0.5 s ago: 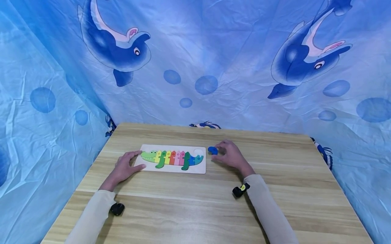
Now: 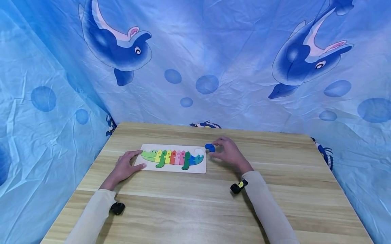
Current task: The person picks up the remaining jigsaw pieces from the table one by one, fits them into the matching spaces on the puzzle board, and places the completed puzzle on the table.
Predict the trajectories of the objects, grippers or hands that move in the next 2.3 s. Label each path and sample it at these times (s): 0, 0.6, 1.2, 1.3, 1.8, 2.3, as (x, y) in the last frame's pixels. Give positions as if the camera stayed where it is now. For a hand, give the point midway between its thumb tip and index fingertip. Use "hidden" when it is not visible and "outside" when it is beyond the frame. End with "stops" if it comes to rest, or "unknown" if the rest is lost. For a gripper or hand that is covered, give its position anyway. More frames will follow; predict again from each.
dark blue crocodile tail puzzle piece: (210, 148) (203, 147) (200, 149) stops
right hand: (207, 151) (200, 150) (196, 152) stops

